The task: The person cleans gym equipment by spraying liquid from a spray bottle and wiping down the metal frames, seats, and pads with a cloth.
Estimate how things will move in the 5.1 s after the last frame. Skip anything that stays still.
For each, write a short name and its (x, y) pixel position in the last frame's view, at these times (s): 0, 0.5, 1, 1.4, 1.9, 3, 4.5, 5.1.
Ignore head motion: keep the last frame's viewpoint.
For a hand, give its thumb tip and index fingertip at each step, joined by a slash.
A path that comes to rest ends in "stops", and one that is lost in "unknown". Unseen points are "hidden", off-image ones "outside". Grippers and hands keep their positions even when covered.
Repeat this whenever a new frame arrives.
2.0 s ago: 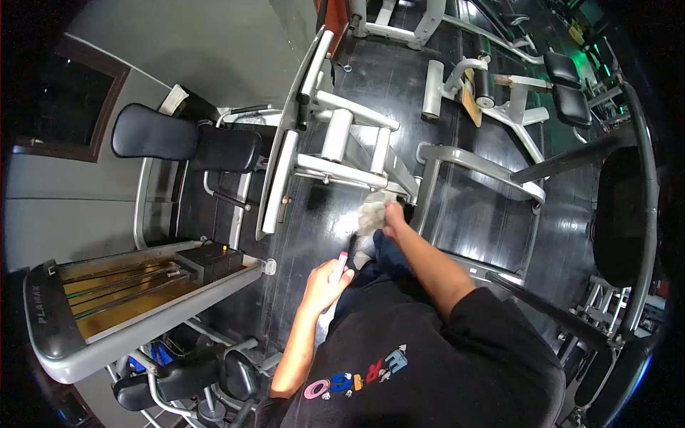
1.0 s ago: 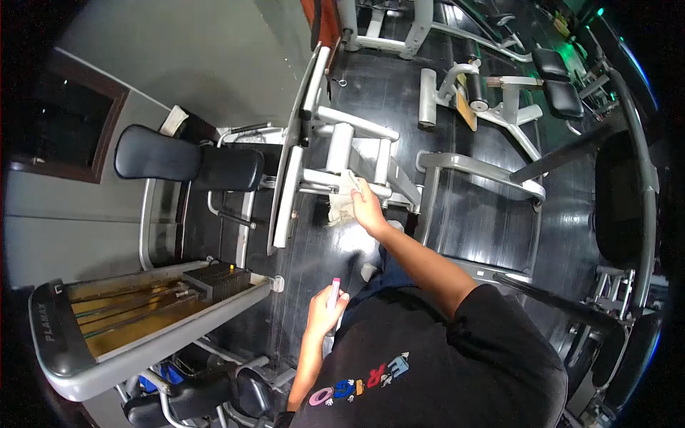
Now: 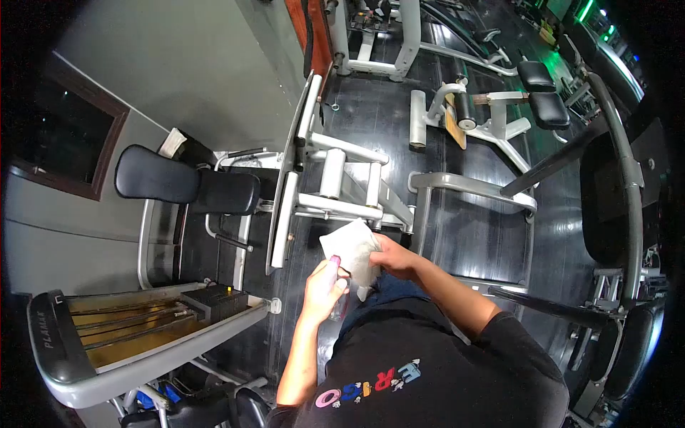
clear spray bottle with pink nozzle: (332, 275) (333, 303) (329, 308) (331, 329) (335, 322) (368, 260) (342, 281) (363, 229)
light grey cleaning cloth: (352, 249) (349, 292) (350, 293) (344, 304) (344, 293) (398, 282) (359, 244) (393, 249)
left hand: (345, 278)/(344, 266) (344, 308)/(342, 308) (340, 313)/(339, 312) (343, 329)/(339, 324) (348, 323)/(344, 319) (378, 260)/(373, 261) (353, 278)/(349, 280) (375, 228)/(370, 231)
right hand: (368, 264)/(348, 243) (351, 303)/(344, 295) (348, 302)/(341, 287) (343, 313)/(337, 305) (346, 299)/(343, 301) (400, 281)/(397, 283) (365, 240)/(358, 242) (400, 248)/(395, 248)

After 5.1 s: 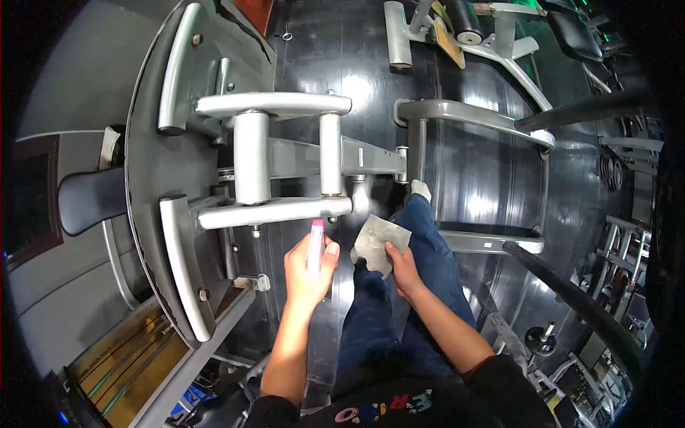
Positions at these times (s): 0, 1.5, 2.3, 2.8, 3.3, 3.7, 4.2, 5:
clear spray bottle with pink nozzle: (316, 249) (346, 247) (324, 224) (324, 214) (325, 217) (326, 215) (330, 222) (334, 226)
light grey cleaning cloth: (378, 242) (398, 245) (365, 148) (350, 156) (336, 161) (361, 157) (377, 179) (333, 105)
left hand: (336, 246)/(331, 248) (364, 236)/(361, 246) (336, 220)/(329, 219) (350, 208)/(336, 204) (349, 210)/(338, 211) (349, 210)/(336, 212) (346, 215)/(335, 215) (348, 221)/(336, 212)
right hand: (388, 243)/(381, 239) (403, 246)/(396, 243) (367, 162)/(375, 144) (354, 178)/(342, 150) (348, 187)/(331, 167) (366, 168)/(362, 153) (393, 176)/(380, 161) (354, 120)/(336, 105)

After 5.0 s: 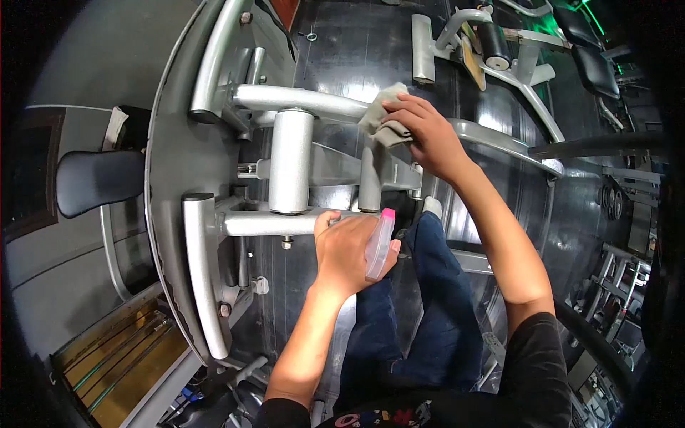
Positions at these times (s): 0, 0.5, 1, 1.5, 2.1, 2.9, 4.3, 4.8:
clear spray bottle with pink nozzle: (379, 246) (378, 254) (378, 255) (377, 250) (424, 247) (445, 254) (391, 232) (389, 234)
light grey cleaning cloth: (385, 118) (298, 171) (472, 212) (456, 236) (468, 243) (461, 250) (391, 173) (416, 176)
left hand: (395, 243)/(381, 231) (393, 254)/(388, 232) (391, 259)/(380, 247) (397, 251)/(380, 237) (437, 240)/(427, 246) (459, 244)/(437, 240) (409, 233)/(390, 220) (403, 241)/(379, 225)
right hand: (404, 137)/(390, 119) (314, 188)/(285, 175) (485, 213)/(477, 204) (467, 236)/(459, 232) (477, 241)/(469, 238) (468, 246)/(461, 241) (396, 204)/(390, 182) (418, 191)/(418, 173)

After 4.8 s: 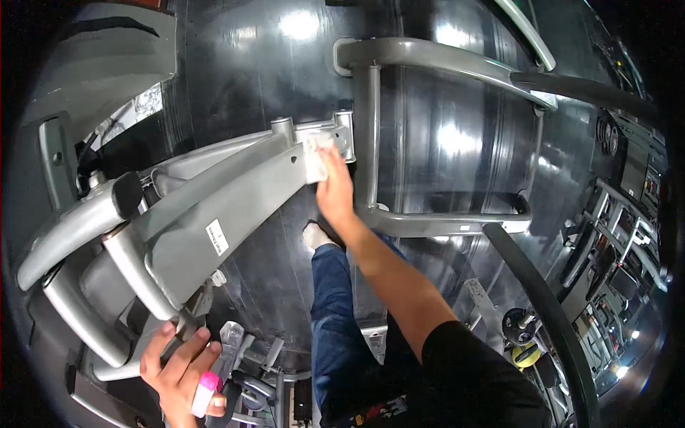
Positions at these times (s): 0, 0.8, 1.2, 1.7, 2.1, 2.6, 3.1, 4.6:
clear spray bottle with pink nozzle: (214, 374) (217, 372) (218, 372) (237, 401) (290, 381) (273, 365) (259, 388) (276, 403)
light grey cleaning cloth: (318, 155) (270, 173) (339, 168) (239, 210) (391, 243) (390, 273) (343, 242) (174, 336)
left hand: (230, 390)/(208, 346) (232, 388)/(210, 345) (233, 385)/(206, 340) (254, 422)/(229, 369) (278, 387)/(282, 352) (260, 349)/(265, 340) (257, 389)/(252, 364) (293, 404)/(280, 396)
right hand: (326, 177)/(320, 151) (287, 194)/(272, 164) (343, 166)/(338, 164) (254, 233)/(252, 219) (410, 246)/(398, 231) (402, 273)/(392, 264) (349, 240)/(338, 231) (196, 347)/(175, 335)

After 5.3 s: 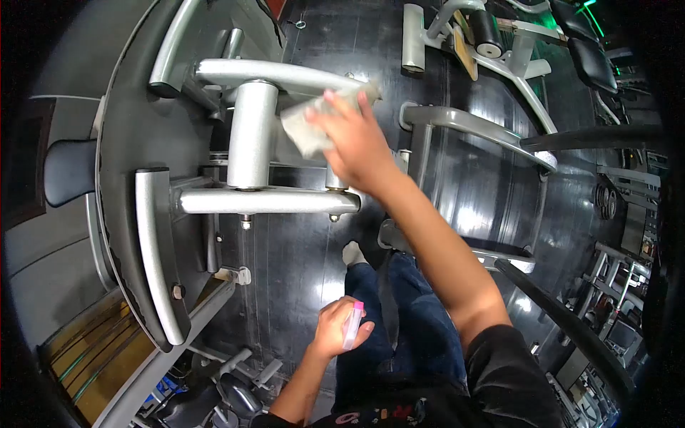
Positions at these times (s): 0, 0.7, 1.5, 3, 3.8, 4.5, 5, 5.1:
clear spray bottle with pink nozzle: (352, 325) (366, 306) (376, 313) (404, 206) (387, 237) (402, 264) (384, 297) (382, 302)
light grey cleaning cloth: (318, 120) (411, 230) (399, 169) (414, 226) (406, 171) (376, 133) (399, 175) (391, 148)
left hand: (371, 324)/(360, 315) (387, 302)/(377, 296) (392, 308)/(383, 303) (417, 204)/(409, 208) (398, 232)/(392, 234) (415, 261)/(407, 257) (400, 292)/(390, 289) (398, 298)/(388, 294)
right hand: (328, 147)/(310, 122) (423, 226)/(414, 223) (393, 168)/(391, 164) (419, 229)/(415, 227) (401, 174)/(402, 169) (380, 151)/(377, 130) (408, 167)/(399, 165) (394, 149)/(385, 148)

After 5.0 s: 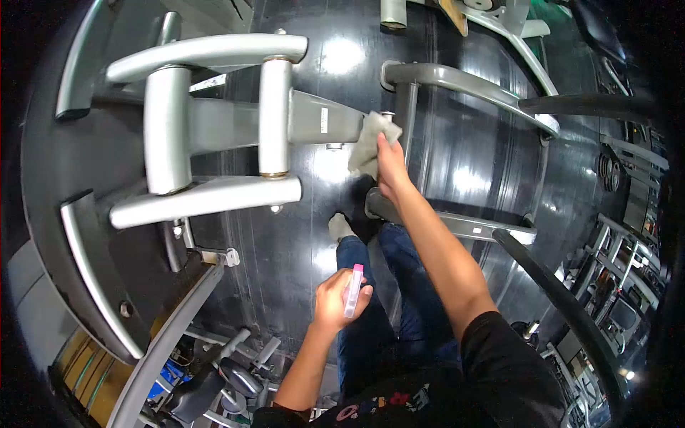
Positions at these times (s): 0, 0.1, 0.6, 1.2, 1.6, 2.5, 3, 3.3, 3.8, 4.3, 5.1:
clear spray bottle with pink nozzle: (353, 291) (349, 299) (331, 338) (288, 376) (262, 413) (209, 413) (204, 418) (211, 411) (199, 386) (143, 354) (117, 273)
light grey cleaning cloth: (371, 142) (351, 113) (322, 194) (401, 332) (403, 371) (338, 385) (338, 384) (329, 369) (319, 331) (318, 270) (238, 21)
left hand: (371, 285)/(361, 281) (367, 295)/(357, 289) (348, 337)/(338, 329) (308, 384)/(295, 371) (289, 427)/(275, 410) (222, 419)/(218, 410) (216, 423)/(213, 415) (226, 418)/(221, 409) (206, 389)/(206, 378) (150, 355)/(154, 347) (116, 248)/(136, 252)
right hand: (381, 132)/(371, 131) (353, 113)/(345, 113) (337, 205)/(321, 175) (408, 330)/(407, 304) (412, 373)/(413, 349) (326, 389)/(336, 361) (320, 388)/(328, 360) (320, 378)/(329, 348) (314, 336)/(326, 309) (311, 267)/(320, 238) (234, 14)/(242, 3)

